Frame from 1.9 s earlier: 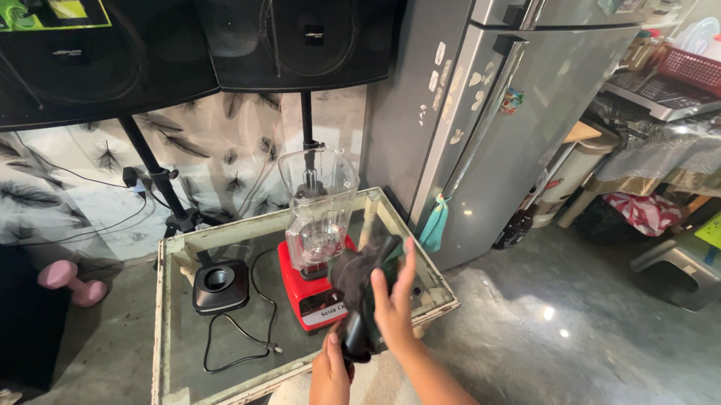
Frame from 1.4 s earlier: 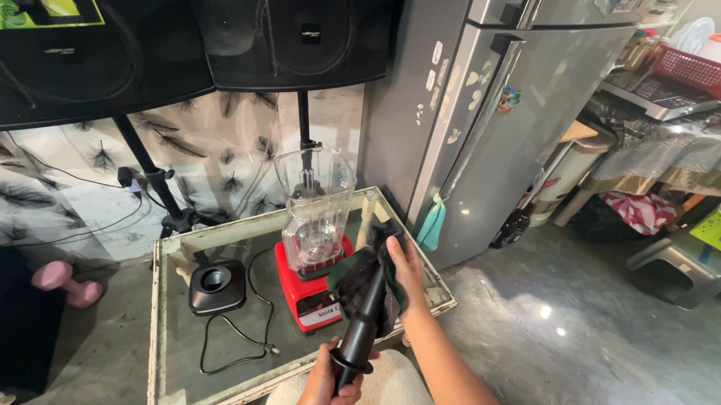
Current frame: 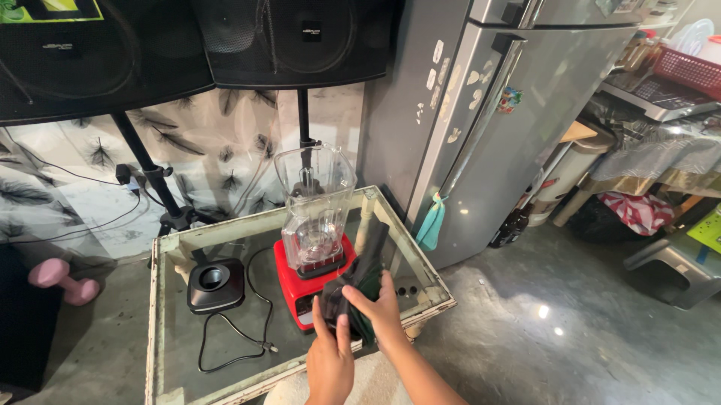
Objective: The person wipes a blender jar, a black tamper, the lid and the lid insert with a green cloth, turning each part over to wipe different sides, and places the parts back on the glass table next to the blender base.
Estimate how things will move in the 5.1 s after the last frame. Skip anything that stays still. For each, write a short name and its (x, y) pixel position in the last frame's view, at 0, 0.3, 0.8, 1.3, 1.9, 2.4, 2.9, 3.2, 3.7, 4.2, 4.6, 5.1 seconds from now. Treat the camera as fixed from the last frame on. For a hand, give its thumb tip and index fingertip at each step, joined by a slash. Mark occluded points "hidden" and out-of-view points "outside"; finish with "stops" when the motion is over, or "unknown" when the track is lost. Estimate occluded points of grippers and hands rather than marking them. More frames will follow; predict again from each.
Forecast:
black blender tamper: (358, 281) (354, 281) (352, 279) (346, 283) (348, 285) (358, 284) (359, 282) (358, 284) (361, 281) (356, 288) (354, 310) (361, 318)
dark green cloth: (350, 304) (352, 321) (352, 313) (360, 315) (357, 317) (355, 315) (356, 314) (356, 315) (357, 308) (357, 317) (366, 307) (372, 278)
left hand: (342, 318)/(315, 300) (321, 309)/(330, 305) (340, 318)/(300, 296) (349, 321)/(303, 300) (350, 319)/(312, 299) (346, 312)/(316, 300) (337, 314)/(320, 302) (319, 310)/(342, 358) (338, 315)/(327, 303) (320, 313)/(341, 356) (326, 321)/(338, 371) (335, 333)/(355, 375)
right hand: (348, 289)/(360, 274) (338, 309)/(346, 281) (334, 310)/(344, 283) (335, 314)/(347, 286) (340, 312)/(348, 293) (344, 307)/(352, 287) (335, 307)/(353, 286) (339, 310)/(351, 286) (341, 299)/(355, 279) (340, 307)/(352, 286) (354, 291)/(365, 272) (380, 255)/(387, 244)

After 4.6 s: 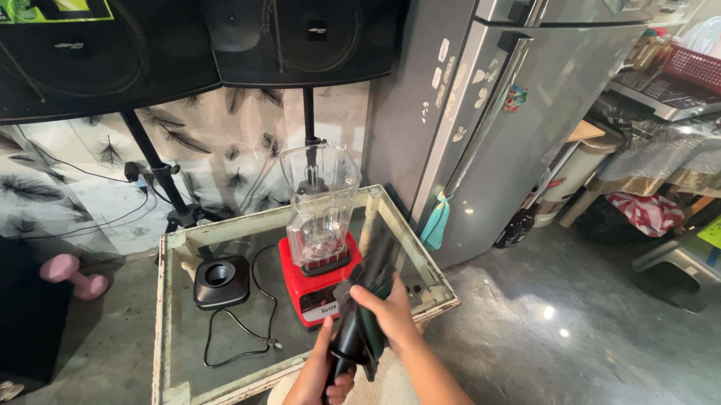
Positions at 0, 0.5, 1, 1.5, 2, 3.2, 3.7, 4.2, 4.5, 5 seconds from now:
black blender tamper: (356, 309) (363, 318) (349, 307) (331, 266) (338, 317) (327, 297) (318, 291) (307, 290) (317, 292) (310, 292)
dark green cloth: (368, 306) (375, 277) (362, 257) (328, 307) (346, 254) (335, 290) (334, 325) (332, 329) (333, 341) (334, 338)
left hand: (328, 320)/(341, 371) (337, 333)/(357, 374) (322, 330)/(341, 334) (305, 339)/(323, 352) (318, 339)/(326, 347) (292, 328)/(320, 330) (319, 325)/(276, 309) (316, 323)/(278, 310) (313, 334)/(285, 312) (306, 327)/(280, 313)
right hand: (356, 290)/(368, 271) (383, 255)/(390, 243) (357, 280)/(357, 244) (323, 369)/(287, 338) (330, 304)/(323, 281) (324, 276)/(324, 255) (320, 297)/(319, 286) (320, 328)/(323, 305) (327, 322)/(317, 316) (323, 332)/(319, 319)

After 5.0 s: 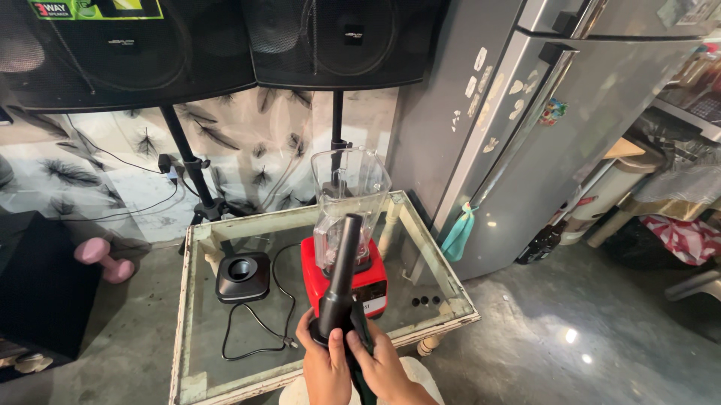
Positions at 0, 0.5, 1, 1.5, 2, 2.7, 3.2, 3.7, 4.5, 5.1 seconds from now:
black blender tamper: (339, 292) (315, 294) (297, 297) (317, 290) (306, 304) (314, 275) (395, 192) (383, 173) (345, 188) (350, 185)
dark green cloth: (360, 341) (351, 333) (341, 368) (345, 377) (353, 378) (400, 357) (448, 274) (437, 194) (397, 202) (398, 207)
left hand: (334, 327)/(308, 310) (336, 317)/(309, 312) (314, 317)/(315, 308) (320, 315)/(339, 302) (327, 313)/(331, 302) (338, 284)/(348, 270) (359, 268)/(319, 241) (333, 240)/(315, 219) (329, 245)/(334, 237) (333, 241)/(336, 232)
right hand: (351, 333)/(346, 320) (352, 336)/(348, 313) (341, 347)/(338, 314) (347, 336)/(336, 322) (349, 352)/(350, 325) (394, 313)/(381, 307) (476, 231)/(481, 220) (428, 156)/(438, 133) (354, 180)/(352, 159) (364, 176)/(356, 164)

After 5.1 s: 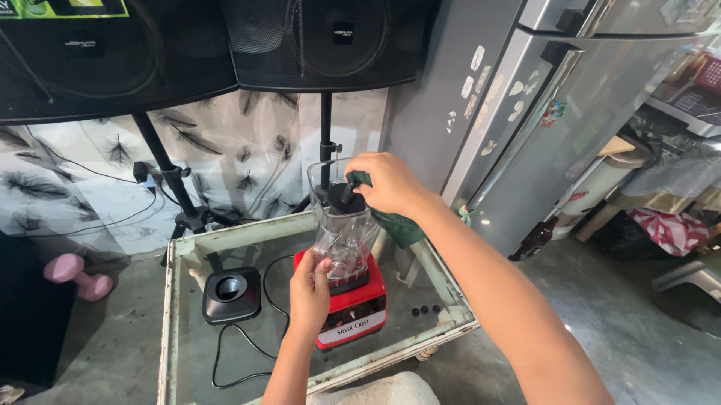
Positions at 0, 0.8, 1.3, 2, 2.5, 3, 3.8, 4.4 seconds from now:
left hand: (327, 259)/(330, 249) (327, 259)/(330, 250) (328, 258)/(333, 254) (329, 258)/(333, 249) (328, 258)/(331, 251) (331, 260)/(330, 252) (276, 288)/(266, 274) (254, 325)/(247, 308)
right hand: (358, 190)/(349, 177) (355, 182)/(350, 167) (361, 185)/(352, 170) (366, 186)/(355, 175) (362, 179)/(354, 167) (367, 185)/(355, 175) (372, 181)/(360, 171) (384, 178)/(350, 156)

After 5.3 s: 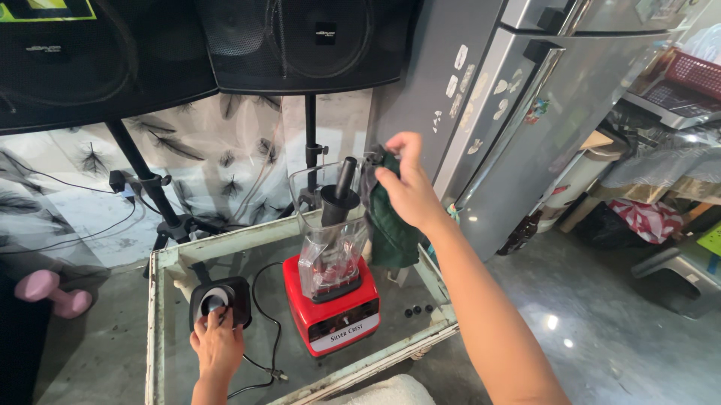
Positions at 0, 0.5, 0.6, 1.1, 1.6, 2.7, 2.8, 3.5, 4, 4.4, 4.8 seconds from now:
dark green cloth: (388, 214) (388, 250) (386, 266) (361, 336) (359, 341) (381, 338) (378, 338) (375, 342) (373, 369) (378, 376) (382, 356)
round black lid insert: (214, 303) (265, 319) (277, 324) (343, 336) (353, 348) (363, 354) (364, 354) (373, 351) (375, 344) (381, 366) (387, 372)
left hand: (239, 329)/(230, 310) (264, 329)/(259, 317) (277, 333)/(263, 323) (339, 346)/(317, 322) (342, 344)/(336, 319) (347, 342)/(350, 329) (347, 343)/(350, 333) (354, 343)/(355, 335) (356, 342)/(353, 347) (329, 335)/(344, 334) (342, 331)/(353, 337)
right hand: (381, 168)/(391, 141) (412, 219)/(421, 200) (408, 237)/(415, 218) (355, 312)/(357, 293) (367, 330)/(358, 309) (364, 352)/(365, 331) (366, 353)/(367, 338) (371, 347)/(374, 329) (381, 328)/(378, 333) (393, 326)/(388, 325) (400, 320)/(397, 312)

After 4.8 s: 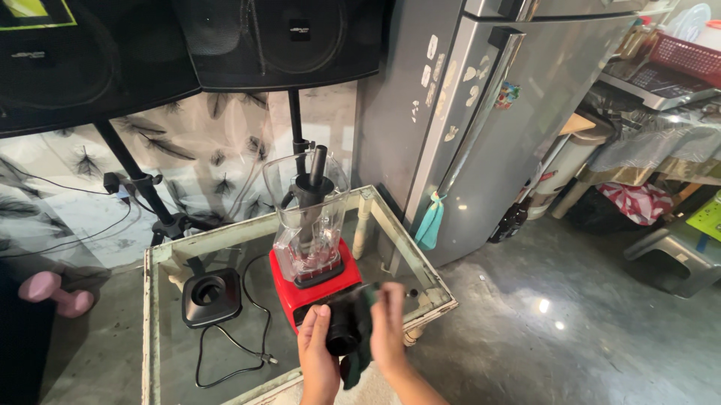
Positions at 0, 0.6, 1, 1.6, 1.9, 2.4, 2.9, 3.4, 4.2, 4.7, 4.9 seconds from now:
dark green cloth: (360, 332) (362, 344) (356, 343) (379, 313) (353, 312) (346, 324) (338, 344) (345, 348) (348, 337) (348, 344) (350, 338)
round black lid insert: (340, 328) (348, 305) (340, 299) (343, 303) (337, 312) (323, 298) (322, 307) (326, 306) (330, 314) stops
left hand: (320, 309)/(332, 314) (355, 316)/(344, 299) (340, 309)/(329, 286) (341, 320)/(329, 293) (347, 322)/(335, 295) (313, 306)/(308, 284) (310, 311)/(309, 290) (322, 314)/(314, 289) (325, 312)/(321, 291) (328, 318)/(316, 284) (330, 322)/(317, 287)
right hand: (377, 298)/(374, 291) (367, 295)/(368, 303) (355, 310)/(356, 296) (406, 279)/(406, 280) (369, 292)/(363, 286) (335, 342)/(344, 305) (325, 335)/(327, 309) (333, 324)/(333, 308) (325, 342)/(331, 316) (335, 330)/(336, 316) (322, 352)/(332, 317)

